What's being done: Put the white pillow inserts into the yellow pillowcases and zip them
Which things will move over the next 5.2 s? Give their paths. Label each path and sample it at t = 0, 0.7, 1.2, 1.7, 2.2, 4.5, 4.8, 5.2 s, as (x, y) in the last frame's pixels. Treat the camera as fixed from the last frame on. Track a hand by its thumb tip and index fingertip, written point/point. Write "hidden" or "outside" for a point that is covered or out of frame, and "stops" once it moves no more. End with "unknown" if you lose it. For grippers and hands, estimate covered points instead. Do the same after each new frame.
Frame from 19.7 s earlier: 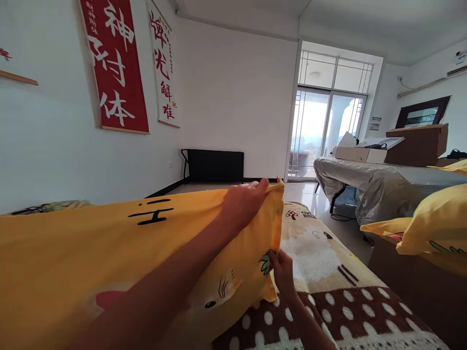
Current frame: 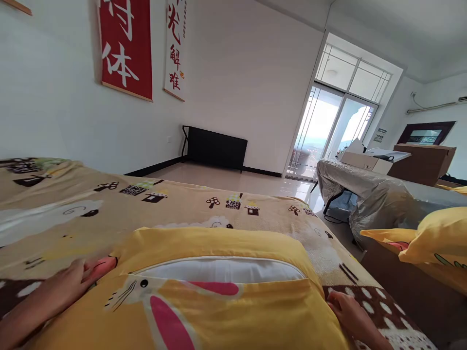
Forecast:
yellow rabbit-print pillowcase: (197, 303) (208, 299) (218, 292) (218, 247) (221, 247) (212, 250) stops
white pillow insert: (219, 270) (215, 274) (215, 274) (215, 274) (217, 279) (214, 286) stops
left hand: (113, 258)/(96, 267) (267, 332)/(278, 288) (306, 298)/(301, 286) (306, 278)/(304, 278) (305, 258)/(309, 250) (305, 255)/(307, 246) (303, 254)/(306, 242) unknown
right hand: (325, 301)/(326, 306) (273, 276)/(267, 254) (299, 258)/(291, 257) (307, 251)/(299, 246) (314, 254)/(304, 241) (308, 252)/(300, 246) stops

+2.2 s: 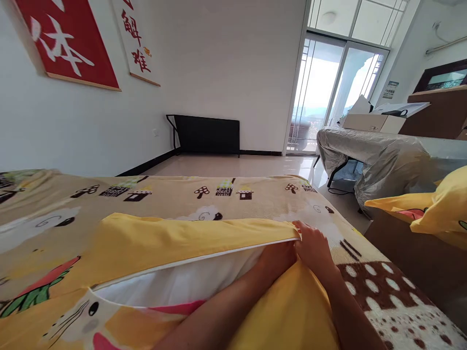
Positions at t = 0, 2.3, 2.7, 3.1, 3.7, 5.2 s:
white pillow insert: (193, 279) (191, 286) (190, 287) (191, 288) (191, 289) hidden
right hand: (303, 240)/(293, 226) (298, 237)/(290, 231) (295, 234)/(289, 228) (294, 236)/(288, 228) (298, 237)/(288, 229) (294, 233)/(283, 225)

